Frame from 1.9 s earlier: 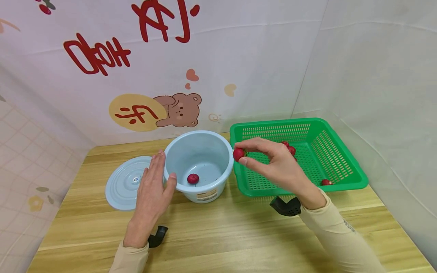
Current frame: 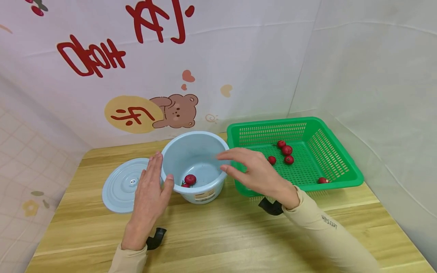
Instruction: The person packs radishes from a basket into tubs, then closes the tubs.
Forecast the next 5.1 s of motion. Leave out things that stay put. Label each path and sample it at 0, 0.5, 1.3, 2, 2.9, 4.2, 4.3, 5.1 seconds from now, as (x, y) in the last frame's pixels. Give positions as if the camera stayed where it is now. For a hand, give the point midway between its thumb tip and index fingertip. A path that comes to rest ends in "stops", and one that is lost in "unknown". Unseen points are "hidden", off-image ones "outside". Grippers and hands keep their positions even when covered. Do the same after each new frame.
small red radish: (272, 160) (272, 160) (272, 160) (272, 160) (272, 160) (271, 159) (271, 158) (275, 146)
right hand: (221, 165) (249, 153) (265, 140) (269, 142) (269, 155) (271, 160) (271, 159) (275, 147)

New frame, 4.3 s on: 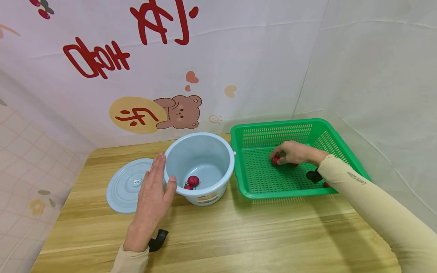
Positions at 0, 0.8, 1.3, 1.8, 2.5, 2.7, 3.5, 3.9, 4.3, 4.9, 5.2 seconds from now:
small red radish: (275, 160) (280, 148) (281, 142) (280, 140) (263, 149) (254, 152) (225, 164) (216, 166) (212, 168) (217, 175) (217, 175)
right hand: (275, 161) (280, 149) (282, 142) (282, 141) (264, 150) (255, 153) (224, 167) (214, 171) (210, 171) (217, 175) (238, 179)

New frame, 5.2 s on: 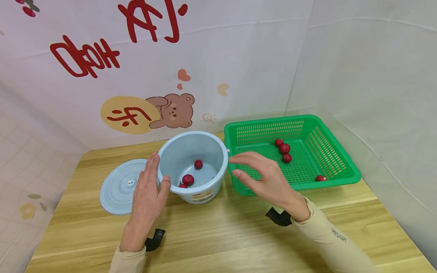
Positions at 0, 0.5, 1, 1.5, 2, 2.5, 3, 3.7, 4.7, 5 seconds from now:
right hand: (233, 169) (276, 161) (301, 157) (310, 152) (303, 137) (290, 131) (285, 131) (285, 140) (282, 147) (284, 147)

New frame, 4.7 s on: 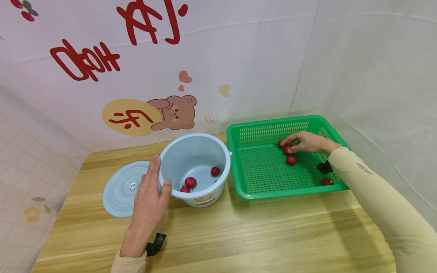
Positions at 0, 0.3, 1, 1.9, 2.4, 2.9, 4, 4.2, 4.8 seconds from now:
larger red radish: (288, 149) (289, 148) (290, 135) (288, 135) (276, 138) (259, 143) (211, 164) (208, 166) (206, 170)
right hand: (286, 149) (288, 148) (290, 133) (291, 133) (279, 137) (262, 143) (211, 167) (207, 169) (204, 173)

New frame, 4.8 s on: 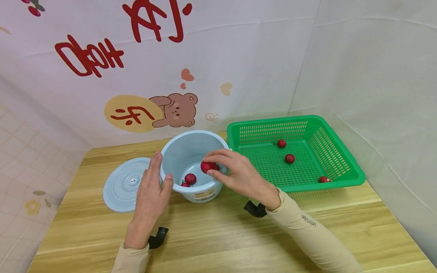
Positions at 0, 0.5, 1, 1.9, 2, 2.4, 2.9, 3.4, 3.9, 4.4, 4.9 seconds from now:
right hand: (206, 170) (207, 170) (223, 167) (270, 139) (273, 136) (281, 129) (284, 126) (283, 128) (282, 135) (282, 139) (282, 143)

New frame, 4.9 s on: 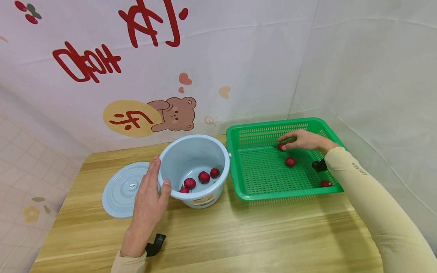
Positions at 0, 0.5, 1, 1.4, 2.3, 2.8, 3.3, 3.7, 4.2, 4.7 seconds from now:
small red radish: (281, 146) (282, 147) (283, 149) (283, 148) (281, 136) (280, 133) (277, 133) (269, 137) (247, 147) (223, 157)
right hand: (282, 145) (282, 147) (283, 150) (283, 149) (282, 135) (282, 130) (281, 130) (273, 134) (249, 146) (225, 157)

